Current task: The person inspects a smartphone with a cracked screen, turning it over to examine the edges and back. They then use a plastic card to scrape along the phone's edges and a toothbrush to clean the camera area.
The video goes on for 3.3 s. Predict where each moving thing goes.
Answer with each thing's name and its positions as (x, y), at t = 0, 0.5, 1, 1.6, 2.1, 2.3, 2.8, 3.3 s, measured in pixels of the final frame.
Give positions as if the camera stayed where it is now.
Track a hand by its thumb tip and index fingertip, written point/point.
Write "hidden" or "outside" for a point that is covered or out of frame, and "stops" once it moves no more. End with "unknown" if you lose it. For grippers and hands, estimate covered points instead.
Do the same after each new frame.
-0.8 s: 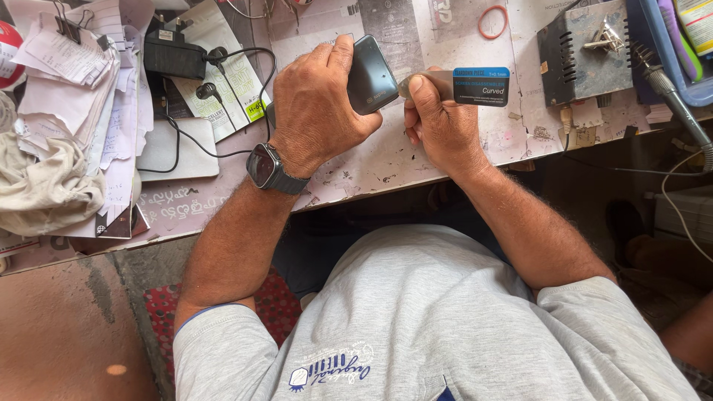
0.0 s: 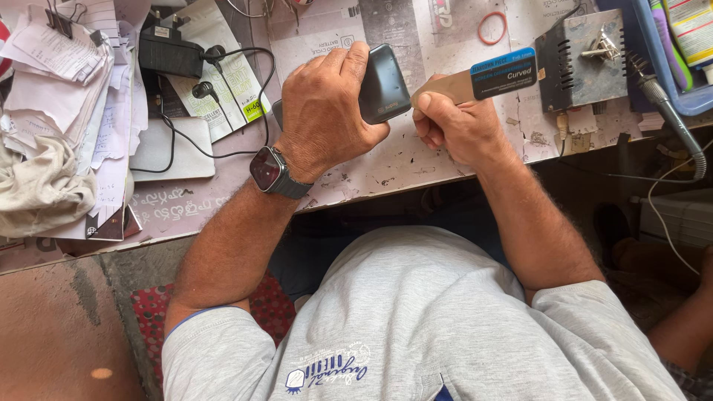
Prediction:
metal pry card with black and blue label: (475, 81) (504, 78) (503, 72) (463, 158) (449, 174) (449, 170) (488, 70) (489, 70)
right hand: (421, 95)/(420, 115) (451, 82)/(443, 102) (459, 74)/(445, 96) (426, 106)/(441, 97) (419, 127)/(427, 123) (423, 127)/(432, 123) (494, 98)/(494, 84) outside

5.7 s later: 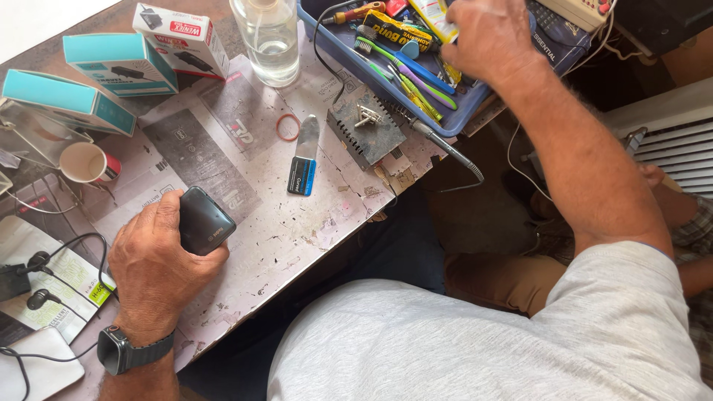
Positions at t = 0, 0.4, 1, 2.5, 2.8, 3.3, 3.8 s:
dark smartphone: (187, 226) (186, 227) (180, 228) (200, 234) (204, 240) (187, 241) (176, 235)
green utility knife: (381, 70) (381, 70) (381, 70) (299, 221) (314, 240) (296, 268) (296, 264)
yellow and white tube: (436, 17) (462, 19) hidden (452, 63) hidden hidden hidden
left hand: (218, 237)/(183, 194) (217, 236)/(182, 193) (214, 238)/(182, 192) (236, 245)/(203, 195) (239, 249)/(213, 201) (227, 237)/(179, 200) (211, 234)/(166, 197)
right hand: (440, 48)/(450, 16) (480, 19)/(495, 11) (434, 75)/(437, 58) (318, 226)/(297, 197) (338, 228)/(331, 235) (331, 252)/(309, 227) (304, 241)/(285, 220)

